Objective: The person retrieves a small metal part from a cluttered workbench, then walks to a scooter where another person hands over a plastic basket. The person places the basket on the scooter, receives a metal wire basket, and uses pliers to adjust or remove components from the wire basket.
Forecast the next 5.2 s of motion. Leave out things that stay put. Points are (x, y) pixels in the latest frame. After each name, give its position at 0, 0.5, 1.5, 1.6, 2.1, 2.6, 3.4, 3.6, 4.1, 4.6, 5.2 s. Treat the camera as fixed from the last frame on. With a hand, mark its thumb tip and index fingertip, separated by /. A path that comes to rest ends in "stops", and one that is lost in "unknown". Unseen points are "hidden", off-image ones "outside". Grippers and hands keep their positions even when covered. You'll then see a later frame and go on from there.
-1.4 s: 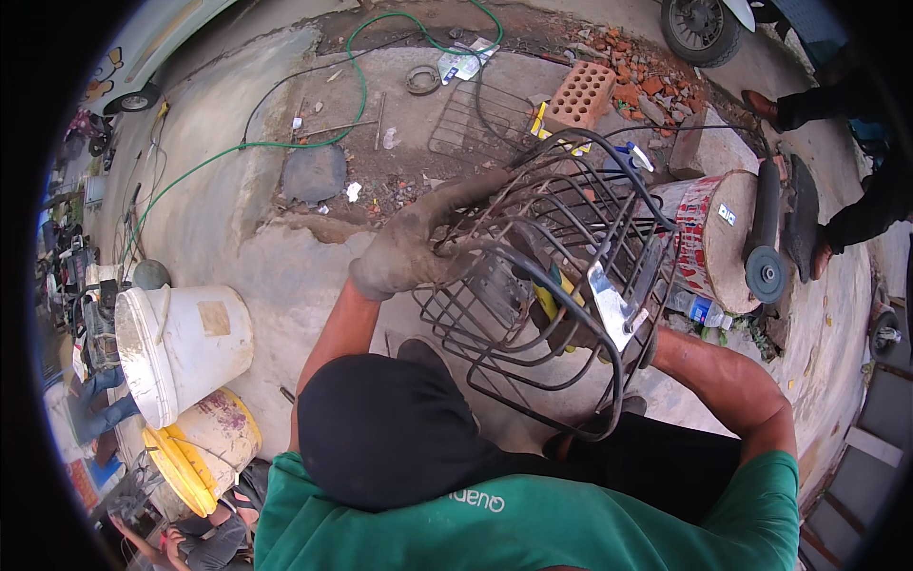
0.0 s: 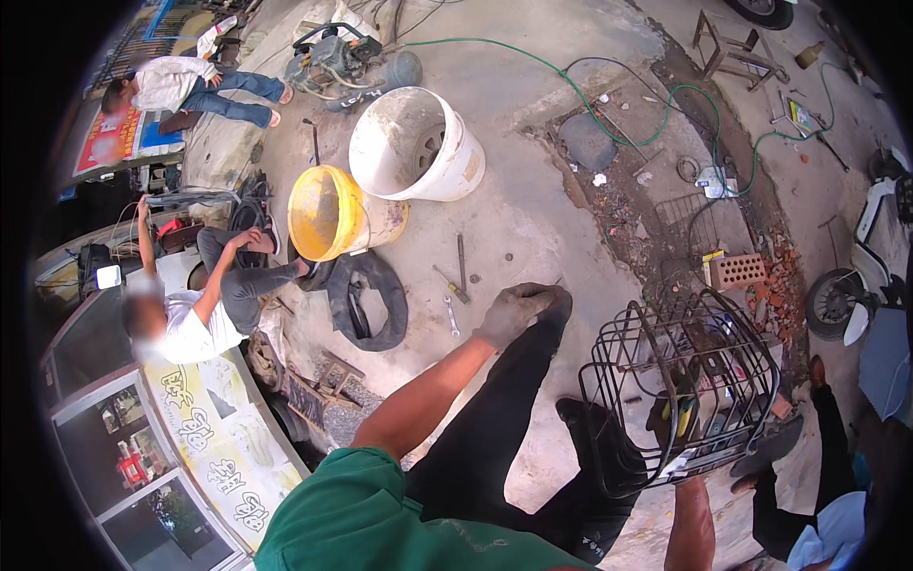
black metal wire basket: (679, 388) (646, 345) (594, 165) (556, 135) (430, 62) (411, 25) outside outside outside outside outside
metal T-handle socket wrench: hidden hidden hidden hidden hidden hidden (336, 30) (336, 30) (336, 30) (340, 27) (235, 22)
yellow and black handled tool: (683, 418) (662, 378) (608, 197) (575, 154) (440, 62) (417, 15) outside outside outside outside outside
left hand: (552, 302)/(559, 293) (446, 347)/(459, 353) (454, 364)/(469, 370) (437, 347)/(452, 355) (420, 307)/(436, 309) (386, 225)/(400, 234) (367, 99)/(380, 106) (336, 97)/(348, 100) (280, 40)/(284, 43) (338, 26)/(341, 32) (214, 31)/(216, 34)
right hand: (676, 399)/(689, 383) (667, 373)/(680, 348) (616, 218)/(622, 193) (572, 175)/(579, 153) (425, 84)/(432, 72) (410, 25)/(413, 25) outside outside outside outside outside

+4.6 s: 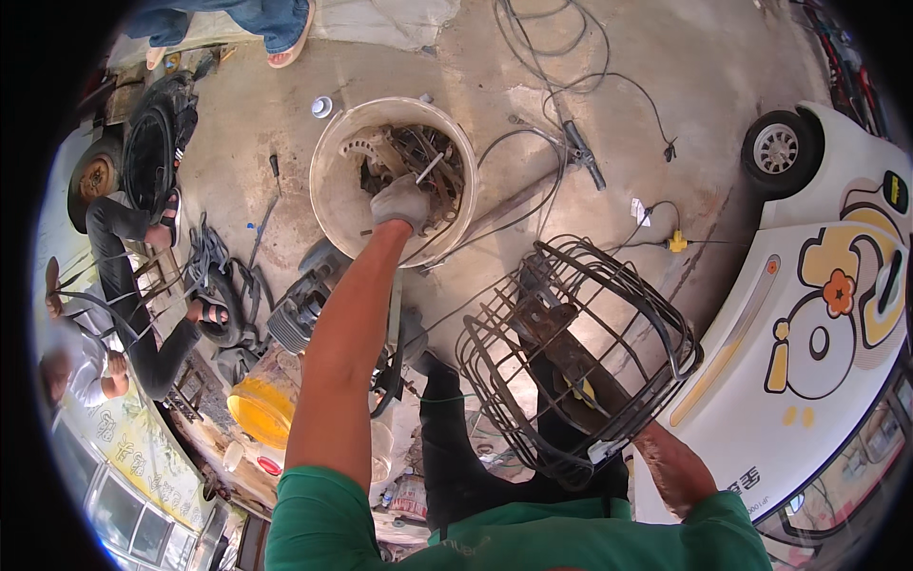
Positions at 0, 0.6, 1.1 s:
black metal wire basket: (576, 357) (565, 386) outside
metal T-handle socket wrench: (425, 173) (184, 378) hidden
yellow and black handled tool: (582, 388) (574, 422) outside
left hand: (422, 190)/(415, 189) (123, 407)/(131, 395) unknown
right hand: (565, 401)/(556, 369) (550, 443)/(537, 384) outside

